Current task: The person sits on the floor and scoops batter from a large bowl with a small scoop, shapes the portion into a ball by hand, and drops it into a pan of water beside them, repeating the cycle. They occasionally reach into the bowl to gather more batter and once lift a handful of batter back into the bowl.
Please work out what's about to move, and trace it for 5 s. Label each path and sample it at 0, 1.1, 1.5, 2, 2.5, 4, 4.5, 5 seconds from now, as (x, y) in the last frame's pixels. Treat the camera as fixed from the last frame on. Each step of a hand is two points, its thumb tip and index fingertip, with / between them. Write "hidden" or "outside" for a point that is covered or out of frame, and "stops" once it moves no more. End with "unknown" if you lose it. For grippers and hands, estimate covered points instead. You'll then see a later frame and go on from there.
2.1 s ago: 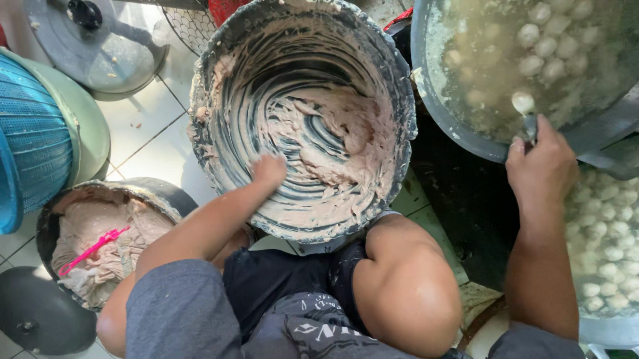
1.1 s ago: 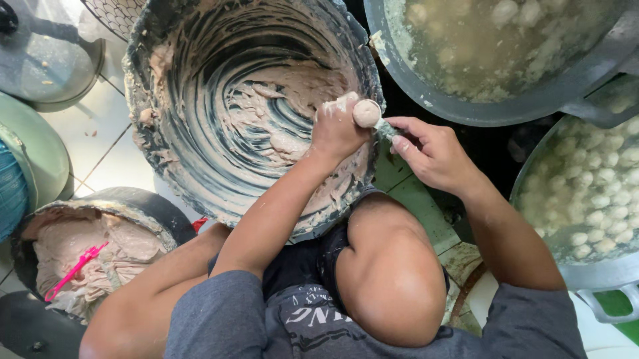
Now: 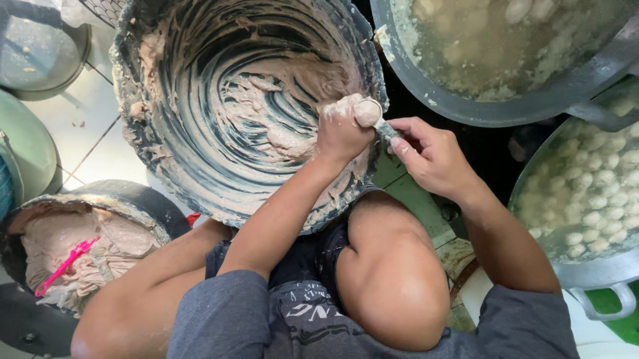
small round scoop with wrapped handle: (378, 122) (375, 117) (449, 49) (429, 74) (411, 94) (450, 39) (376, 116) (488, 43)
left hand: (371, 113)/(363, 103) (366, 106)/(356, 95) (347, 101)/(324, 89) (366, 101)/(357, 105) (342, 116)/(325, 99) (359, 105)/(357, 89) (376, 111)/(365, 98) (358, 83)/(344, 63)
right hand: (395, 143)/(389, 125) (392, 136)/(385, 120) (454, 76)/(464, 57) (438, 101)/(443, 92) (423, 117)/(419, 101) (457, 64)/(463, 49) (392, 137)/(385, 120) (490, 73)/(496, 44)

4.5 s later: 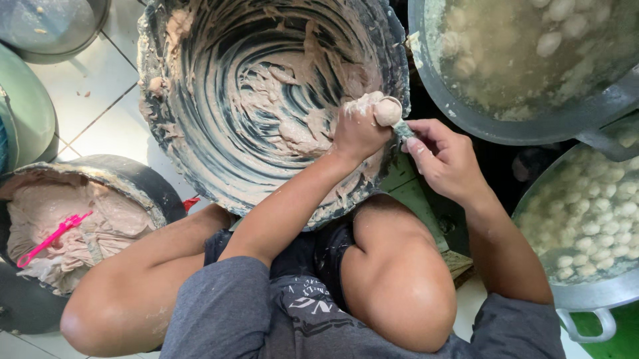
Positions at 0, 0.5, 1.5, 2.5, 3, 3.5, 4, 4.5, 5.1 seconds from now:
small round scoop with wrapped handle: (396, 121) (512, 63) (484, 60) (487, 94) (406, 129) (476, 77) (518, 55) (399, 122) (517, 54)
left hand: (394, 116)/(384, 102) (378, 86)/(366, 66) (367, 126)/(348, 117) (365, 117)/(347, 107) (390, 127)/(377, 124) (346, 101)/(327, 96) (378, 105)/(370, 113) (398, 116)/(389, 108) (361, 117)/(364, 107)
right hand: (410, 142)/(404, 125) (510, 92)/(520, 65) (482, 87)/(491, 65) (489, 122)/(500, 99) (422, 153)/(420, 126) (474, 105)/(482, 76) (520, 89)/(530, 78) (416, 148)/(410, 125) (507, 87)/(519, 66)

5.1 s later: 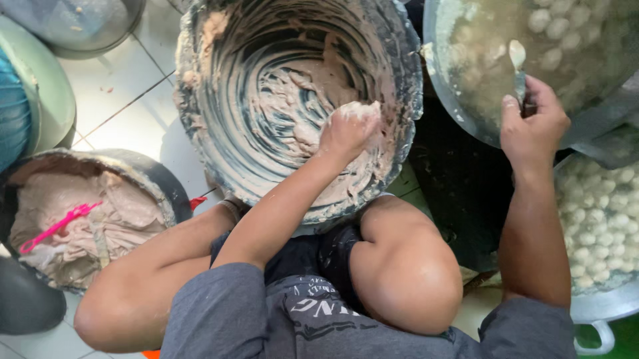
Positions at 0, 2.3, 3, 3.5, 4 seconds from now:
small round scoop with wrapped handle: (518, 69) hidden (530, 89) (403, 127) (483, 77)
left hand: (373, 122)/(376, 113) (54, 191)/(39, 170) outside/(9, 195) (389, 102)/(366, 99) (319, 67)/(313, 78)

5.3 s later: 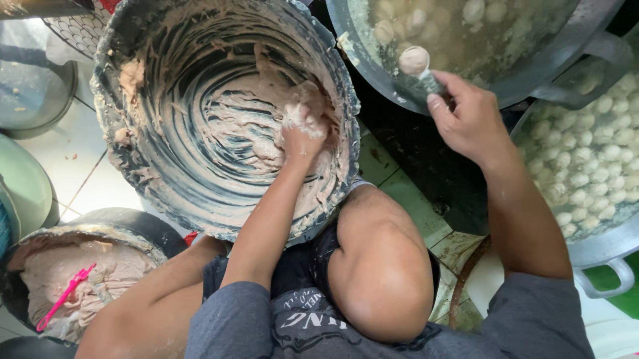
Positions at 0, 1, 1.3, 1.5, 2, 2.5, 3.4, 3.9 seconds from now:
small round scoop with wrapped handle: (423, 74) (384, 59) (415, 7) outside (342, 108) outside (398, 21) (400, 27)
left hand: (324, 115)/(313, 111) (328, 118)/(317, 110) (331, 113)/(320, 124) (333, 100)/(320, 116) (336, 106)/(323, 91) (335, 106)/(328, 119) (292, 88)/(274, 78) (330, 90)/(319, 104)
right hand: (429, 101)/(428, 78) (400, 82)/(390, 69) (431, 36)/(435, 15) (437, 34)/(444, 24) (366, 121)/(358, 108) (412, 29)/(416, 11) (406, 50)/(404, 37) (412, 57)/(417, 47)

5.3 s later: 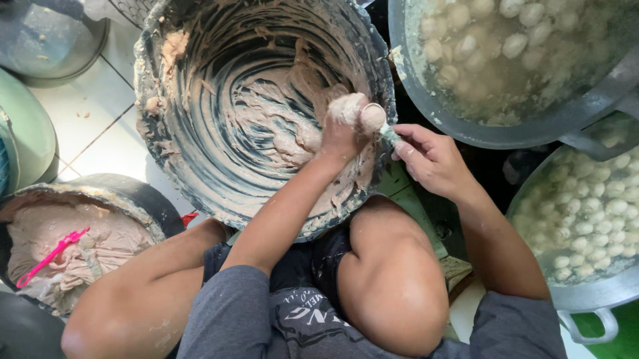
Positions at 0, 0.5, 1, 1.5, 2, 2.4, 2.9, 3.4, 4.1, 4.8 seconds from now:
small round scoop with wrapped handle: (382, 127) (505, 87) (380, 143) (491, 98) (387, 138) (450, 95) (406, 121) (455, 105) (380, 129) (507, 17)
left hand: (362, 111)/(359, 95) (365, 104)/(361, 97) (376, 141)/(367, 129) (357, 139)/(346, 137) (381, 138)/(371, 126) (357, 124)/(352, 116) (379, 123)/(365, 124) (359, 119)/(352, 110) (377, 130)/(370, 112) (369, 104)/(361, 109)
right hand: (401, 145)/(394, 128) (499, 116)/(509, 95) (396, 163)/(389, 142) (498, 121)/(507, 100) (404, 163)/(399, 137) (453, 122)/(457, 97) (426, 142)/(422, 121) (459, 134)/(462, 106) (395, 149)/(385, 127) (499, 54)/(504, 34)

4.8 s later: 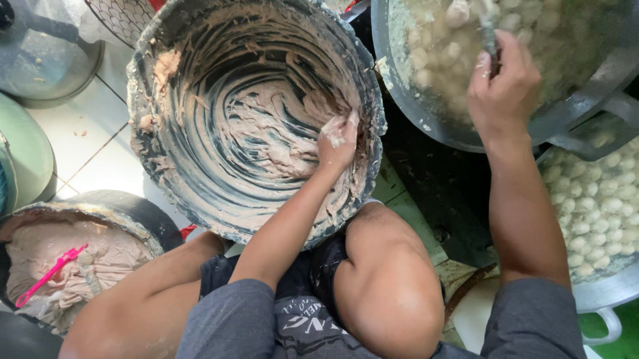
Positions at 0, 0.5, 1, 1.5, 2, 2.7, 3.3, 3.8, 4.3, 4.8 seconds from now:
small round scoop with wrapped handle: (488, 25) (376, 129) (453, 51) (361, 152) (405, 93) (388, 111) (447, 54) (380, 111) (446, 48) (380, 109)
left hand: (360, 113)/(353, 118) (371, 122)/(364, 114) (358, 126)/(352, 125) (349, 149)/(336, 147) (341, 136)/(329, 148) (371, 113)/(359, 116) (346, 99)/(336, 94) (369, 112)/(358, 109) (347, 108)/(336, 103) (367, 112)/(355, 109)
right hand: (482, 61)/(486, 42) (390, 147)/(385, 126) (457, 78)/(466, 52) (384, 168)/(374, 150) (419, 112)/(408, 96) (412, 127)/(407, 109) (452, 81)/(454, 58) (400, 134)/(395, 109) (448, 75)/(448, 55) (402, 129)/(395, 108)

